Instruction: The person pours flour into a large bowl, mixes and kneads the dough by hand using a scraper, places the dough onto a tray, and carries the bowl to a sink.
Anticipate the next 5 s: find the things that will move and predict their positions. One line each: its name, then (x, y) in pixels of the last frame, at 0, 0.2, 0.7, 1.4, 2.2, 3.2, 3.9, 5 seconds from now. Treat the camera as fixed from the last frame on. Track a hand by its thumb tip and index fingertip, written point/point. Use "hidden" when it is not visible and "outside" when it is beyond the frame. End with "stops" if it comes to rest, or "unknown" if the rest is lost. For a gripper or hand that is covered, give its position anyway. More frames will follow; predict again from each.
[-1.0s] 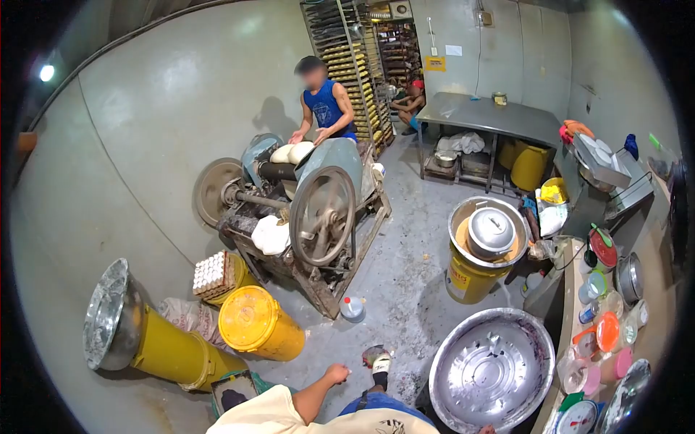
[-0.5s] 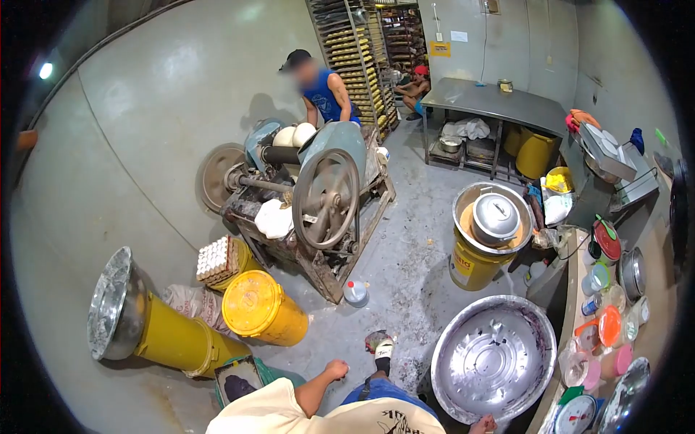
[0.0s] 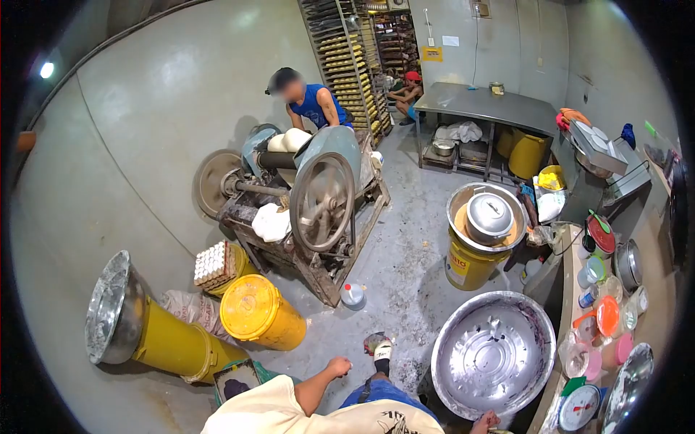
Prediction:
small dough scraper: hidden hidden hidden hidden hidden (341, 373) (361, 351) outside
left hand: (351, 366)/(351, 367) (350, 369)/(349, 370) (474, 392)/(493, 384) outside/(551, 429) (376, 348)/(374, 338) (345, 374)/(345, 374) (365, 351)/(364, 353) outside
right hand: (492, 403)/(492, 401) (492, 404)/(494, 401) (490, 405)/(492, 401) (495, 408)/(492, 408) (489, 410)/(488, 411) (482, 409)/(484, 411) (464, 402)/(472, 398) unknown

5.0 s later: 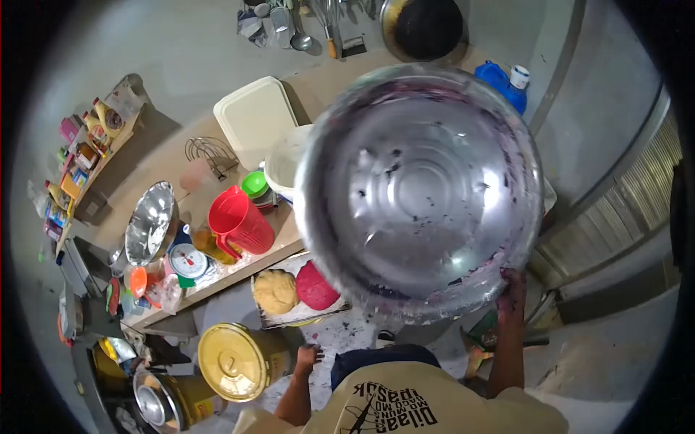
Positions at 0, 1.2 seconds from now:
large metal mixing bowl: (419, 191) (395, 120)
small dough scraper: (318, 353) (394, 116)
left hand: (318, 346)/(320, 348) (397, 114)/(398, 114)
right hand: (505, 275)/(506, 261) (419, 117)/(417, 119)

